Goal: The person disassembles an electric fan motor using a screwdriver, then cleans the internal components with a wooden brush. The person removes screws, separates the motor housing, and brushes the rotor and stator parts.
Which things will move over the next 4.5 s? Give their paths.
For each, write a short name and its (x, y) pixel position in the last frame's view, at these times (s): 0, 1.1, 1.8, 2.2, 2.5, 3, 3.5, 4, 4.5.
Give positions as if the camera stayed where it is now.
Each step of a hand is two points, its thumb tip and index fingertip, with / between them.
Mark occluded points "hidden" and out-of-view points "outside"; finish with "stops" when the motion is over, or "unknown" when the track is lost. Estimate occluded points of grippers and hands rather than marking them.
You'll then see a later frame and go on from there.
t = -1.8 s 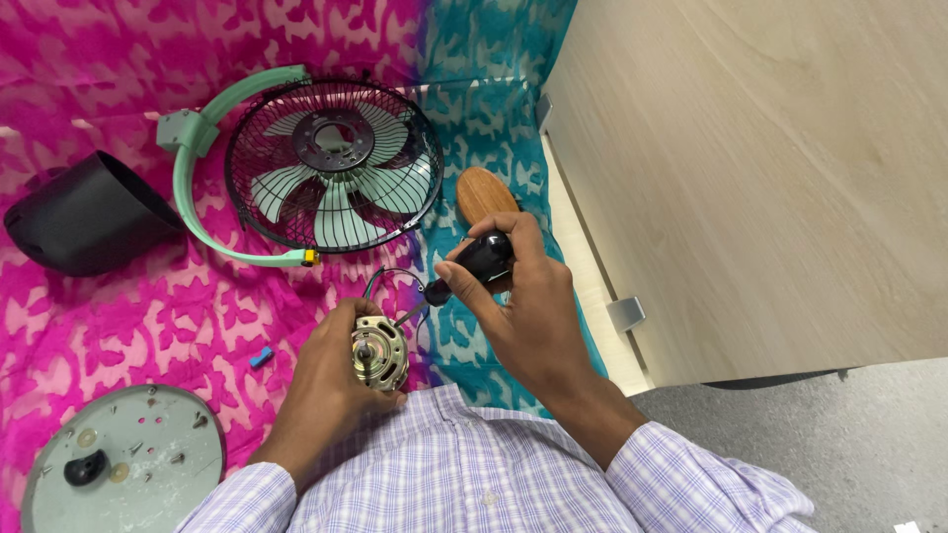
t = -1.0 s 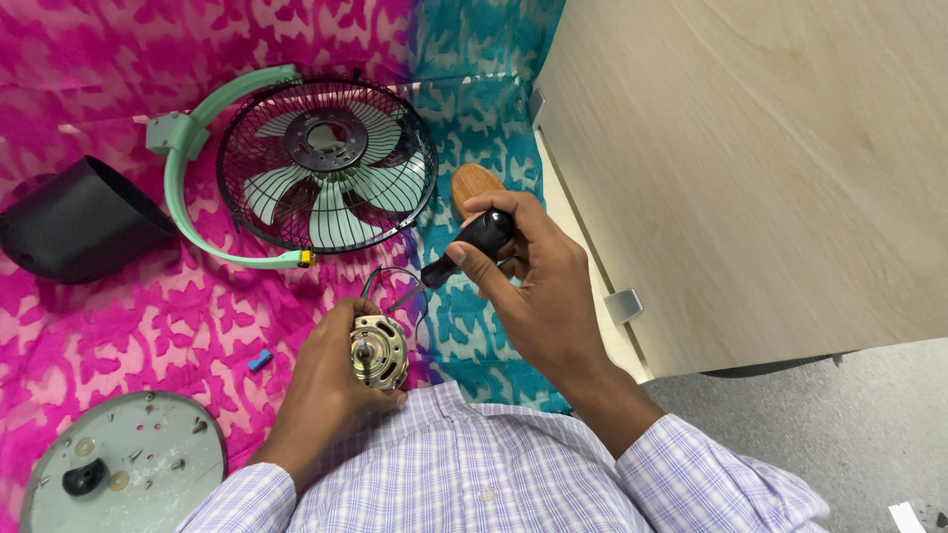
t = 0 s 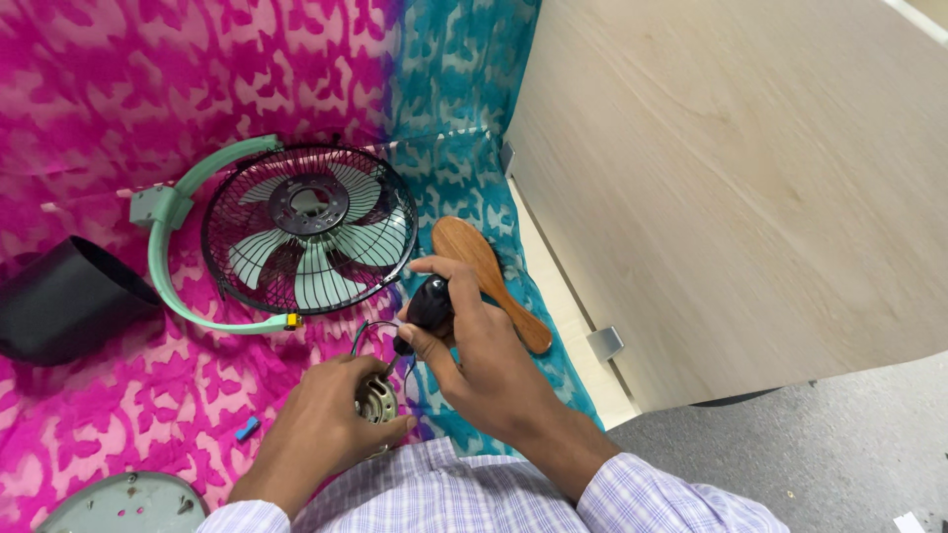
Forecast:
black-handled screwdriver: (422, 315) (429, 320) (431, 312) (438, 314) (442, 313) (433, 325) (428, 332) (434, 328) (425, 334)
left hand: (412, 423)/(382, 364) (410, 408)/(391, 374) (409, 411)/(390, 373) (411, 408)/(389, 373) (408, 408)/(389, 372) (404, 410)/(385, 379) (405, 412)/(383, 375) (400, 422)/(384, 355) (398, 415)/(369, 404)
right hand: (402, 333)/(414, 268) (405, 339)/(420, 276) (406, 333)/(421, 272) (412, 329)/(432, 268) (419, 326)/(438, 269) (410, 345)/(427, 294) (404, 350)/(421, 301) (409, 345)/(427, 307) (397, 353)/(410, 308)

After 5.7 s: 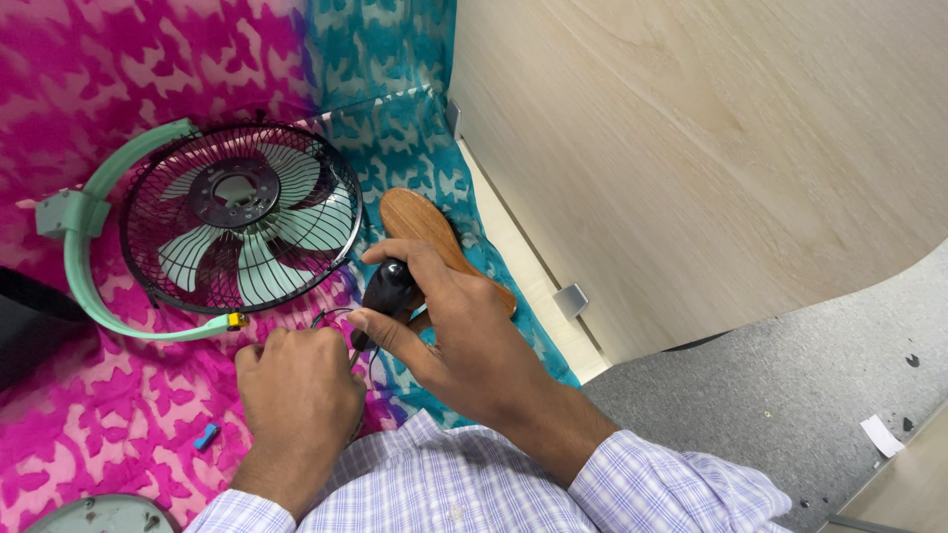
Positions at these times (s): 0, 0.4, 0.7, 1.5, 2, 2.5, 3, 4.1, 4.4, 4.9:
black-handled screwdriver: (382, 301) (383, 297) (384, 297) (396, 301) (386, 308) (388, 303) (403, 289) (402, 301) (404, 297) (409, 288)
metal fan motor with wires: hidden hidden hidden (341, 405) (340, 412) (337, 414) (336, 411) (325, 393) (326, 391) (323, 383)
left hand: (350, 370)/(330, 370) (342, 372)/(332, 372) (338, 374)/(332, 372) (362, 373)/(337, 378) (356, 376)/(332, 370) (353, 378)/(330, 380) (356, 376)/(332, 357) (346, 414)/(302, 386) (347, 413)/(308, 380) (340, 409)/(317, 371)
right hand: (354, 321)/(369, 260) (356, 318)/(370, 257) (357, 316)/(371, 258) (371, 313)/(387, 271) (360, 326)/(377, 276) (363, 320)/(379, 268) (380, 296)/(399, 251) (388, 305)/(402, 269) (390, 299)/(405, 266) (402, 287)/(418, 254)

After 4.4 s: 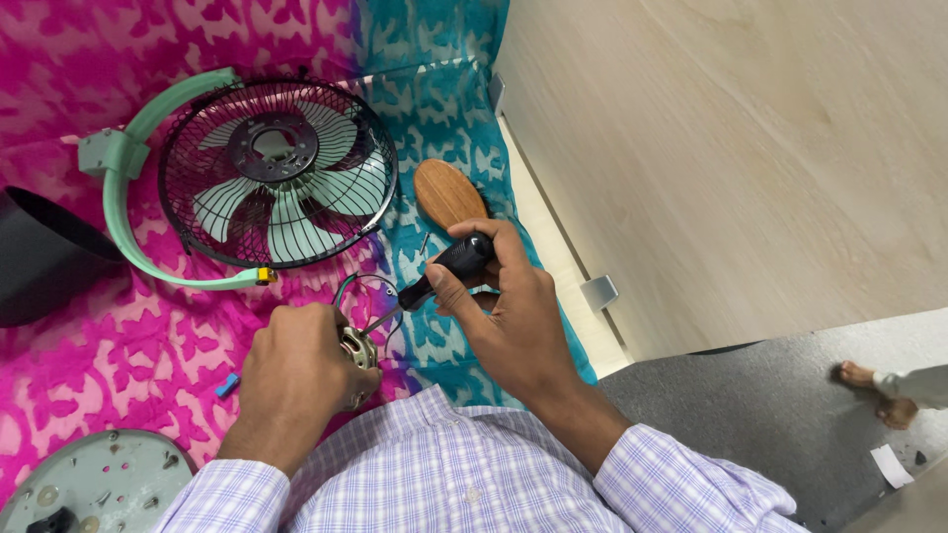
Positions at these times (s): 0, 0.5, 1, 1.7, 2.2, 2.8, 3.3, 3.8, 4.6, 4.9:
black-handled screwdriver: (446, 271) (452, 262) (451, 272) (460, 268) (443, 276) (448, 270) (465, 260) (470, 268) (444, 312) (420, 313)
left hand: (372, 381)/(336, 344) (365, 376)/(345, 336) (374, 364)/(348, 328) (368, 345)/(355, 329) (373, 350)/(350, 328) (366, 343)/(350, 323) (367, 324)/(345, 330) (372, 319)/(339, 323) (406, 302)/(375, 306) (410, 305)/(386, 299)
right hand: (433, 271)/(449, 240) (446, 260)/(463, 229) (448, 266)/(464, 237) (458, 263)/(477, 232) (434, 277)/(450, 244) (440, 272)/(456, 237) (462, 256)/(479, 222) (476, 260)/(498, 244) (444, 327)/(454, 299) (414, 330)/(417, 333)

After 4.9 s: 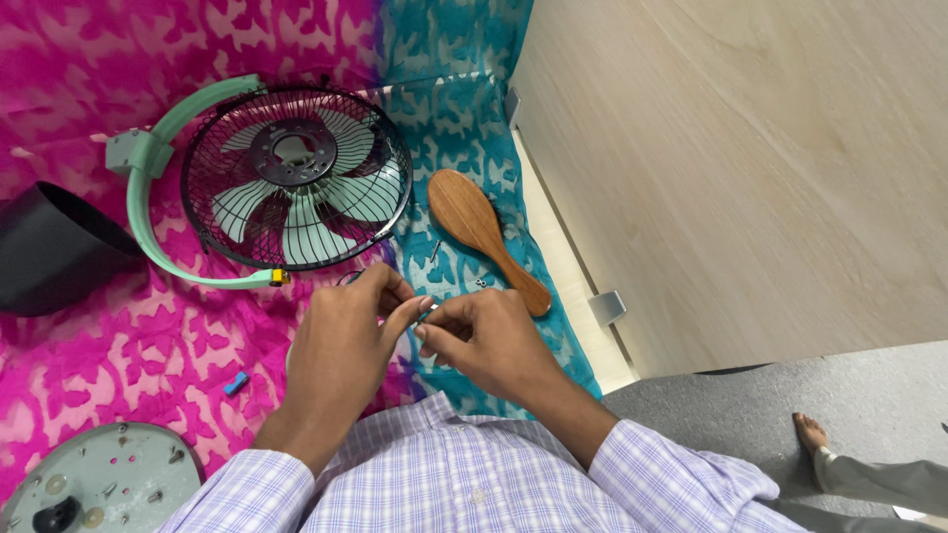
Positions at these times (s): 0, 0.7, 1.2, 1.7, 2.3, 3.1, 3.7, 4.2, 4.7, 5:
black-handled screwdriver: (432, 314) (456, 316) (471, 298) (445, 299) (432, 301) (417, 299) (422, 290) (413, 287) (447, 274) (440, 276)
metal fan motor with wires: hidden (343, 361) (342, 358) (344, 368) (345, 362) (348, 358) (355, 346) (347, 331) stops
left hand: (424, 305)/(400, 299) (362, 402)/(336, 319) (366, 388)/(332, 328) (348, 405)/(355, 321) (351, 404)/(354, 315) (360, 396)/(359, 310) (390, 357)/(346, 319) (378, 352)/(353, 304) (370, 361)/(354, 310) (375, 363)/(354, 312)
right hand: (426, 330)/(428, 333) (473, 338)/(476, 314) (471, 319)/(477, 294) (432, 311)/(444, 277) (408, 324)/(423, 273) (391, 324)/(409, 266) (401, 301)/(418, 248) (394, 306)/(410, 248) (436, 274)/(461, 235) (423, 278)/(444, 238)

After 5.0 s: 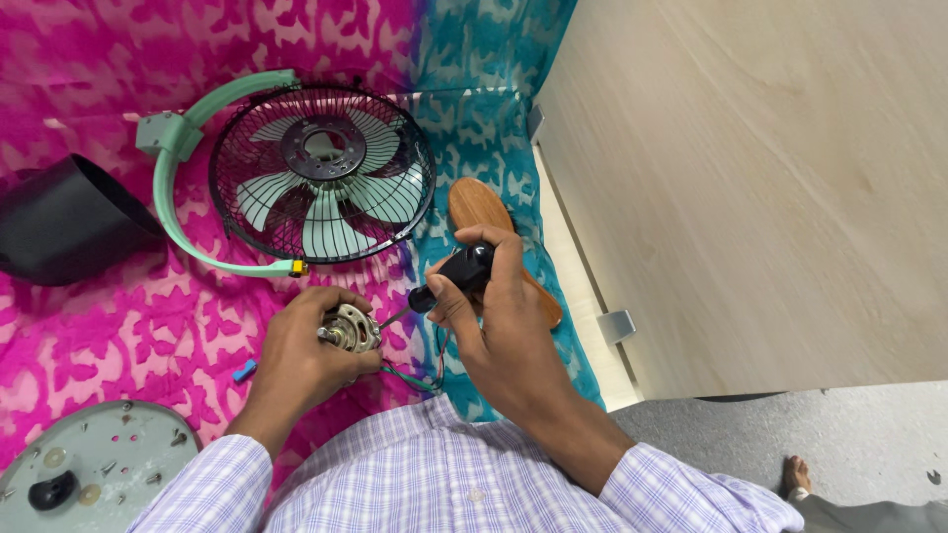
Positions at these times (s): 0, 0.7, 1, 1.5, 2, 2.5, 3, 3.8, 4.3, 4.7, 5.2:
black-handled screwdriver: (450, 278) (439, 289) (443, 284) (374, 279) (360, 288) (350, 276) (364, 262) (351, 310) (360, 274) (370, 282) (379, 280)
left hand: (376, 360)/(359, 309) (379, 365)/(357, 313) (378, 365)/(356, 313) (379, 368)/(356, 305) (376, 359)/(354, 307) (382, 350)/(355, 309) (378, 358)/(354, 295) (379, 327)/(373, 308) (378, 331)/(360, 302) (388, 340)/(352, 300) (380, 352)/(348, 301)
right hand: (433, 279)/(456, 242) (421, 296)/(444, 254) (423, 290)/(445, 249) (380, 299)/(346, 267) (331, 318)/(333, 263) (339, 308)/(313, 268) (368, 284)/(323, 245) (331, 353)/(296, 303) (343, 285)/(333, 260) (327, 294)/(317, 269) (339, 295)/(335, 265)

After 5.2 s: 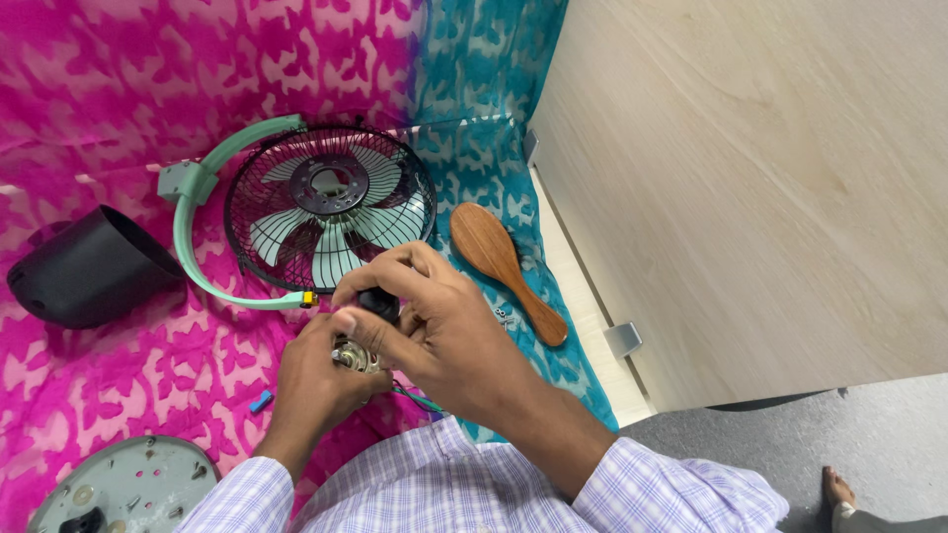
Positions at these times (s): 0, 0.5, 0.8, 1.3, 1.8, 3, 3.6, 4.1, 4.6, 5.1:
black-handled screwdriver: (376, 306) (382, 285) (380, 293) (381, 289) (380, 298) (382, 293) (398, 293) (386, 296) (391, 288) (392, 299)
right hand: (338, 322)/(335, 295) (377, 278)/(355, 259) (358, 304)/(336, 255) (357, 298)/(343, 274) (350, 313)/(328, 281) (367, 281)/(347, 262) (365, 301)/(366, 280) (358, 303)/(337, 262) (359, 299)/(368, 260) (352, 305)/(352, 289)

